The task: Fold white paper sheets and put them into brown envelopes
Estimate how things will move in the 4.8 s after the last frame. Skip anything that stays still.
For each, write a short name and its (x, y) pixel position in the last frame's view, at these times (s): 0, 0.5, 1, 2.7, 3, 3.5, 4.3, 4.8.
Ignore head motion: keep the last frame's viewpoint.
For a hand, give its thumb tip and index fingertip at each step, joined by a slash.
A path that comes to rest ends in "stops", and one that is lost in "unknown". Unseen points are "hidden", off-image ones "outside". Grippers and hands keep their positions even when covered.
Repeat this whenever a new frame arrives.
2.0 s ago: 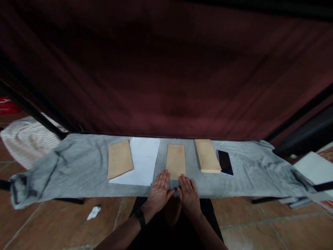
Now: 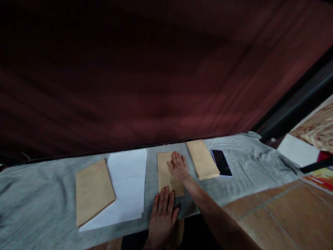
brown envelope: (170, 174) (170, 173) (170, 172) (175, 179) (172, 180) (170, 179) stops
left hand: (174, 207)/(174, 193) (171, 210)/(174, 193) (174, 197)/(176, 184) (179, 204)/(178, 202) (175, 200)/(173, 205) (165, 205)/(163, 195) (176, 211)/(178, 196) (177, 209)/(178, 193)
right hand: (170, 162)/(172, 154) (175, 201)/(173, 187) (181, 209)/(175, 196) (183, 197)/(176, 203) (186, 201)/(185, 196) (179, 218)/(173, 202) (181, 220)/(177, 203) (184, 218)/(178, 202)

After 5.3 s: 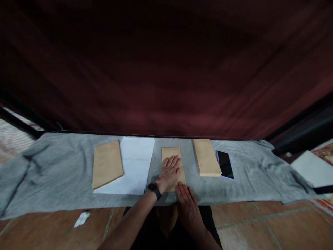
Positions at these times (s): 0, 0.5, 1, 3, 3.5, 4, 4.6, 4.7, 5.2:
brown envelope: (173, 169) (173, 170) (173, 166) (173, 165) (206, 152) (208, 156) stops
left hand: (179, 170)/(181, 160) (177, 161)/(178, 153) (170, 189)/(172, 175) (169, 185)/(167, 180) (168, 187)/(167, 182) (169, 188)/(168, 184) (169, 189)/(168, 185) (169, 189)/(169, 186) (177, 179)/(177, 178)
right hand: (182, 203)/(177, 189) (179, 202)/(176, 188) (181, 196)/(175, 187) unknown

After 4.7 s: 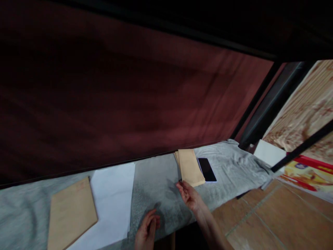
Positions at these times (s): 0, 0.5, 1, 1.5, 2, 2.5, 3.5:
brown envelope: (190, 167) (189, 167) (190, 167) (181, 166) (170, 176) (176, 177) (164, 182)
left hand: (157, 217)/(157, 214) (164, 202)/(165, 201) (184, 178)/(185, 179) (181, 183)/(182, 187) (174, 192)/(172, 197) (170, 199)/(169, 201) (166, 203)/(166, 189)
right hand: (182, 181)/(182, 184) (194, 174)/(194, 172) (199, 175)/(198, 176) (200, 177)/(200, 172) (192, 186)/(192, 182) (181, 187)/(176, 190) (175, 206)/(174, 193)

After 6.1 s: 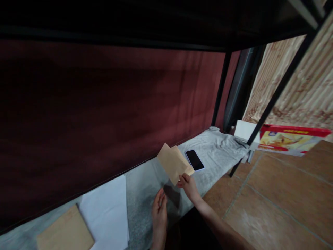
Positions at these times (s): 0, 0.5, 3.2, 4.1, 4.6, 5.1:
brown envelope: (172, 164) (178, 161) (180, 164) stops
left hand: (166, 195)/(163, 191) (173, 176)/(171, 176) unknown
right hand: (178, 175)/(180, 182) (181, 169)/(182, 174) (178, 152)/(178, 152) (171, 152)/(170, 150) unknown

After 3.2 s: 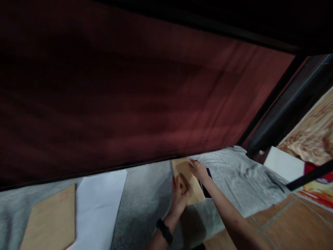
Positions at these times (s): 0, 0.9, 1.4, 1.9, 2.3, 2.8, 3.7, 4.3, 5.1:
white paper sheet: (97, 215) (97, 215) (97, 215) (97, 215) (97, 215) (86, 227) (132, 223) (148, 212) (149, 208)
right hand: (190, 165)/(189, 163) (182, 161)/(181, 157) unknown

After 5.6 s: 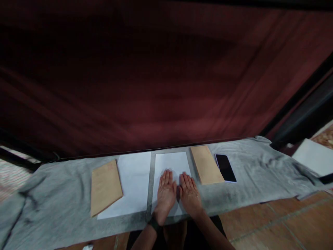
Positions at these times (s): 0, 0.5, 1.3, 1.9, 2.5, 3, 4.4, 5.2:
white paper sheet: (172, 181) (172, 183) (173, 180) (173, 181) (173, 182) (173, 181) (173, 181) (175, 190)
left hand: (174, 183)/(172, 172) (174, 165)/(174, 157) (177, 201)/(175, 187) (177, 212)/(171, 194) (172, 215)/(170, 197) (167, 213)/(169, 199) (163, 215)/(170, 199) (157, 230)/(167, 216)
right hand: (180, 187)/(181, 176) (179, 187)/(181, 174) (180, 187)/(181, 175) (188, 202)/(190, 188) (189, 213)/(186, 198) (193, 218)/(185, 200) (174, 171)/(173, 163) (202, 211)/(191, 206)

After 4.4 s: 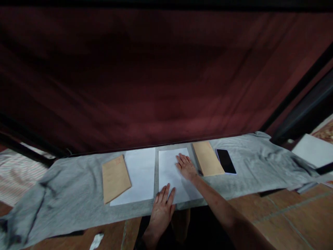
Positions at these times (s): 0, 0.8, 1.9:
white paper sheet: (177, 174) (179, 182) (179, 181)
left hand: (169, 203)/(175, 189) (164, 214)/(172, 203) (161, 198)/(163, 195)
right hand: (177, 165)/(176, 157) (204, 199)/(193, 194) (201, 188)/(198, 187)

